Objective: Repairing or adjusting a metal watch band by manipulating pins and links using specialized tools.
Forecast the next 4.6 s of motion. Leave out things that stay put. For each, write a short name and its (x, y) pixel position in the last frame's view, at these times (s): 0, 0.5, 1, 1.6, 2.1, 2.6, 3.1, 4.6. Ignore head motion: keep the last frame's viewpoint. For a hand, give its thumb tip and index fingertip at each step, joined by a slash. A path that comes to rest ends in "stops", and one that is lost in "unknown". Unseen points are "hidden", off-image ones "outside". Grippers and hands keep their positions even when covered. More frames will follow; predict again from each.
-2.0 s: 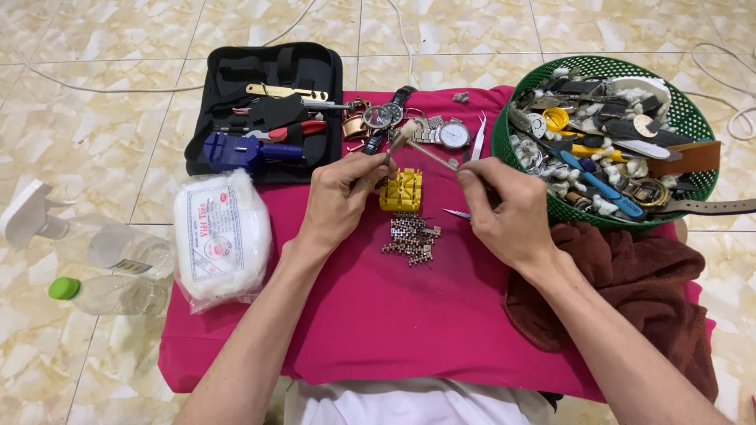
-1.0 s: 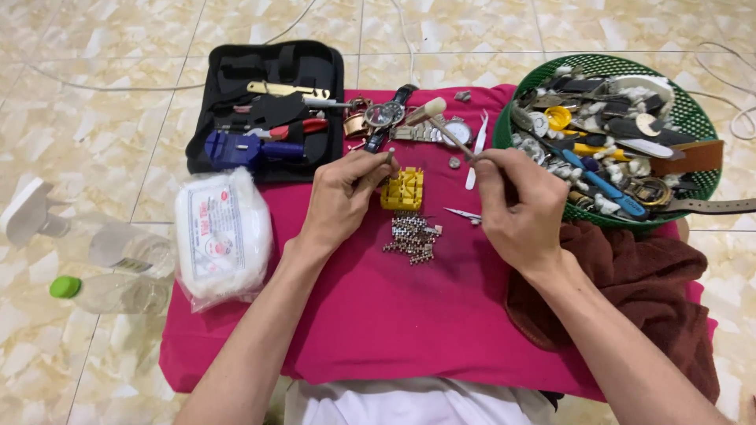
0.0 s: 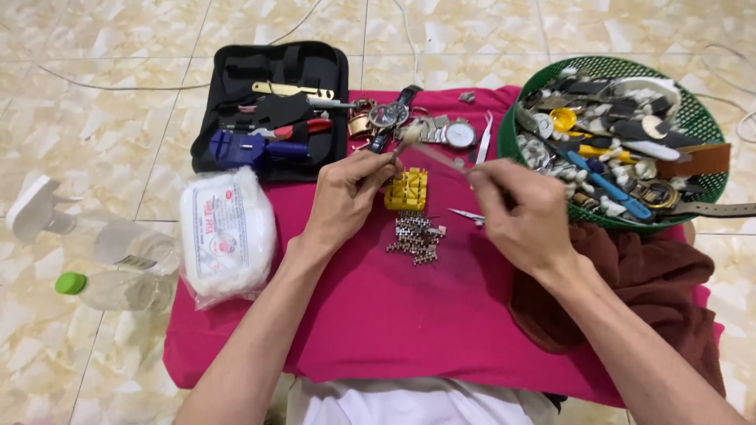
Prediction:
small watchmaker's hammer: (441, 157) (454, 153) (460, 153) (441, 166) (440, 164) (461, 155) (451, 157) (449, 152)
metal pin punch: (395, 159) (394, 163) (399, 157) (395, 162) (395, 162) (398, 159) (400, 157) (382, 149)
right hand: (487, 167)/(475, 170) (479, 171)/(469, 177) (485, 175)/(476, 175) (479, 179)/(472, 181) (482, 180)/(474, 178) (488, 174)/(479, 173) (471, 179)/(465, 179) (473, 164)/(467, 180)

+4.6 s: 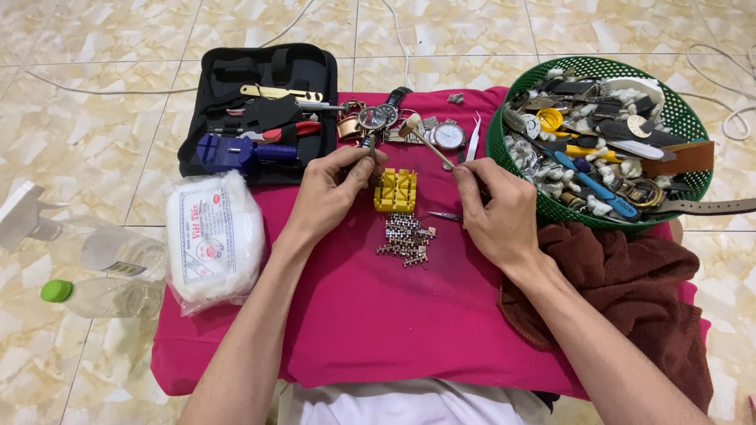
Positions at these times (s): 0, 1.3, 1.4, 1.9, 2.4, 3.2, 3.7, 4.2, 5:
right hand: (463, 164)/(457, 180) (462, 165)/(454, 178) (462, 164)/(454, 178) (462, 163)/(455, 176) (463, 162)/(455, 176) (459, 167)/(453, 170) (461, 172)/(455, 167) (461, 171)/(453, 167) (458, 173)/(440, 160)

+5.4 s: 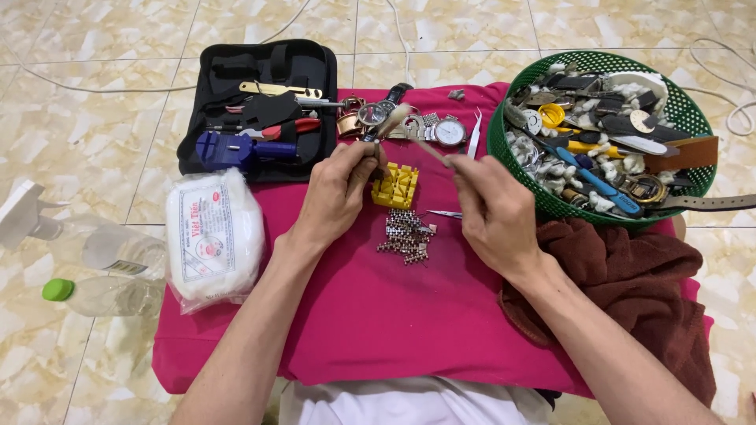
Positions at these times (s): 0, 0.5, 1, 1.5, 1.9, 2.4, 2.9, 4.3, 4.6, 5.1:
small watchmaker's hammer: (428, 149) (423, 156) (422, 158) (420, 157) (432, 148) (432, 149) (433, 150) (430, 148) (423, 164) (411, 148)
metal pin punch: (378, 151) (379, 153) (379, 153) (379, 153) (379, 154) (380, 154) (380, 155) (355, 141) (355, 146) (371, 142)
metal watch band section: (379, 175) (379, 175) (379, 176) (381, 175) (381, 175) (381, 175) (382, 177) (364, 171) (365, 170) (386, 176)
left hand: (373, 158)/(387, 164) (373, 160)/(388, 164) (376, 160)/(385, 161) (380, 165)/(387, 161) (377, 165)/(390, 159) (377, 165)/(391, 157) (377, 165)/(391, 156) (363, 150)/(373, 147) (359, 146)/(372, 143) (382, 150)/(391, 144)
right hand: (457, 170)/(440, 160) (460, 172)/(444, 161) (456, 173)/(439, 162) (452, 174)/(438, 166) (463, 173)/(448, 161) (465, 171)/(452, 159) (459, 173)/(444, 164) (458, 168)/(449, 163) (448, 179)/(448, 175) (400, 174)/(398, 171)

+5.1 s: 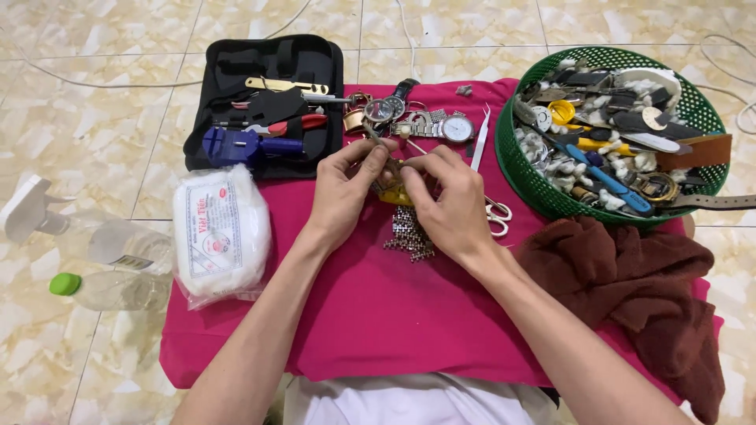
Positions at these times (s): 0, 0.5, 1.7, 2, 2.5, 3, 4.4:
metal watch band section: (391, 174) (392, 173) (399, 159) (399, 161) (398, 159) (405, 158) (402, 150)
left hand: (387, 148)/(396, 142) (383, 146)/(392, 145) (375, 145)/(389, 149) (375, 145)/(388, 149) (370, 145)/(363, 138) (389, 153)/(404, 151) (402, 164)/(398, 153)
right hand: (405, 172)/(403, 169) (413, 169)/(404, 170) (423, 164)/(414, 161) (422, 165)/(413, 165) (422, 163)/(413, 165) (427, 160)/(416, 163) (419, 159)/(416, 158)

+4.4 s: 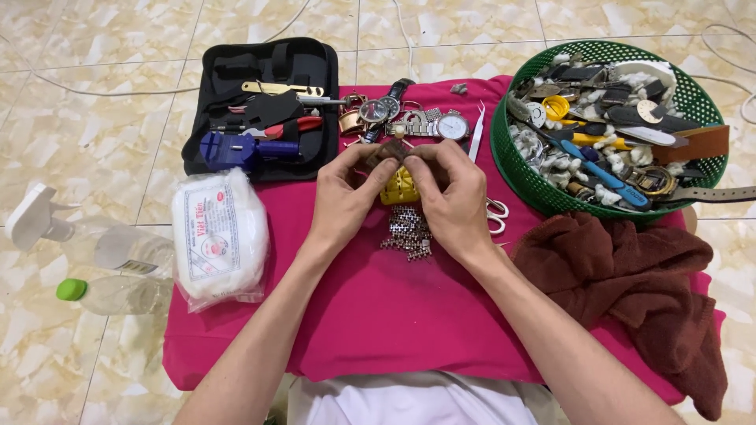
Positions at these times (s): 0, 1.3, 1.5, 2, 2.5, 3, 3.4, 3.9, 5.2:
metal watch band section: (395, 150) (399, 153) (399, 153) (400, 158) (400, 158) (405, 170) (407, 170) (406, 173) (394, 160)
left hand: (395, 165)/(391, 153) (387, 157)/(394, 160) (386, 156)/(395, 159) (385, 157)/(396, 160) (385, 159)/(394, 159) (393, 167)/(402, 166) stops
right hand: (411, 159)/(409, 158) (416, 155)/(406, 163) (415, 158)/(405, 165) (414, 163)/(405, 168) (416, 164)/(408, 167) (415, 165)/(412, 172) (417, 165)/(412, 175) (417, 165)/(409, 173) (408, 163)/(399, 157)

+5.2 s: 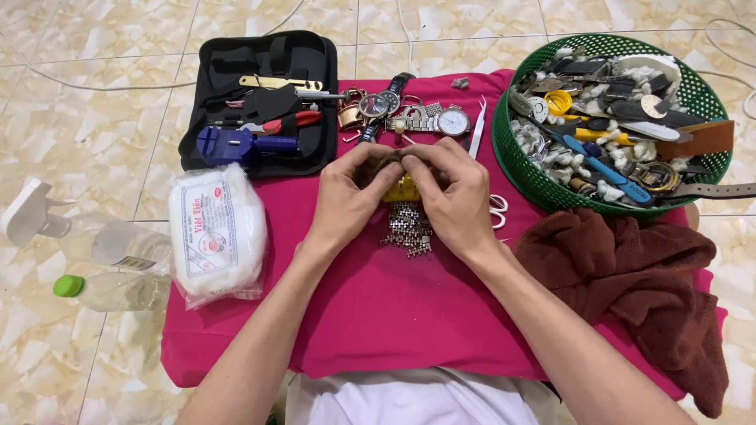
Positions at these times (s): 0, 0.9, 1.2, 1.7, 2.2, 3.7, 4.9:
small watchmaker's hammer: (409, 139) (440, 143) (435, 142) (425, 149) (417, 150) (418, 157) (427, 148)
metal watch band section: (396, 156) (371, 144) (382, 136) (389, 146) (388, 147) (392, 153) (391, 153)
left hand: (398, 168)/(401, 159) (375, 145)/(380, 132) (375, 137)/(377, 128) (382, 151)/(386, 140) (380, 154)/(385, 141) (384, 155)/(389, 144) (382, 159)/(388, 149)
right hand: (410, 159)/(400, 152) (460, 160)/(454, 154) (454, 161)/(448, 154) (449, 167)/(443, 159) (443, 166)/(434, 158) (453, 163)/(446, 162) (454, 166)/(446, 164)

